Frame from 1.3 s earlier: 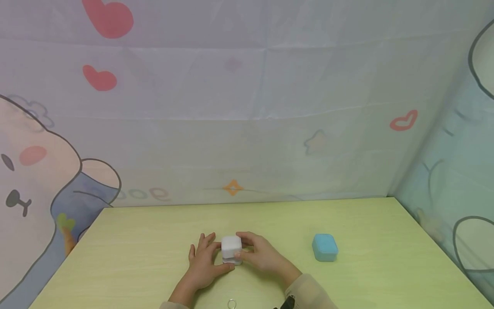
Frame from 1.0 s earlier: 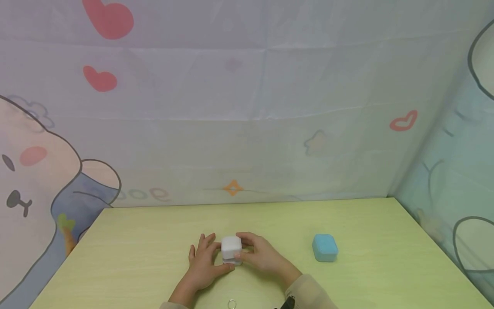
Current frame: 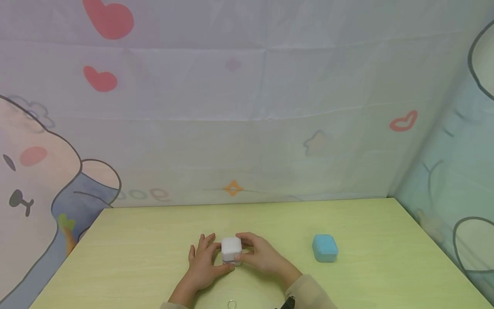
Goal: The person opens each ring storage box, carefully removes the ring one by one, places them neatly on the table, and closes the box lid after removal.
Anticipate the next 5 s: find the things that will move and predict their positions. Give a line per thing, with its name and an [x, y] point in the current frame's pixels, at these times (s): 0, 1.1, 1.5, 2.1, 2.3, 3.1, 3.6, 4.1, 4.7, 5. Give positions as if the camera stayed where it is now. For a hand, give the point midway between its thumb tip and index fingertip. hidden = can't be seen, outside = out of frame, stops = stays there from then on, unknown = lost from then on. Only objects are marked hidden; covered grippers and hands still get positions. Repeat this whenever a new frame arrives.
right hand: [234, 239] [234, 241] [234, 241] [234, 241] [234, 241] [239, 240] [249, 239] [261, 239] [275, 238] [279, 238]

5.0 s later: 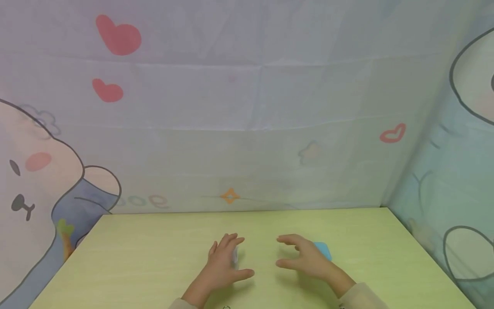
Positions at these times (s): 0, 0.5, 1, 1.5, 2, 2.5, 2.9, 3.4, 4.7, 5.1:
left hand: [247, 248] [252, 247] [258, 246] [262, 247] [267, 248] [272, 250] [276, 251] [281, 252] [297, 253] [300, 253]
right hand: [274, 244] [279, 243] [283, 242] [289, 239] [294, 238] [300, 236] [304, 234] [308, 234] [311, 243] [312, 244]

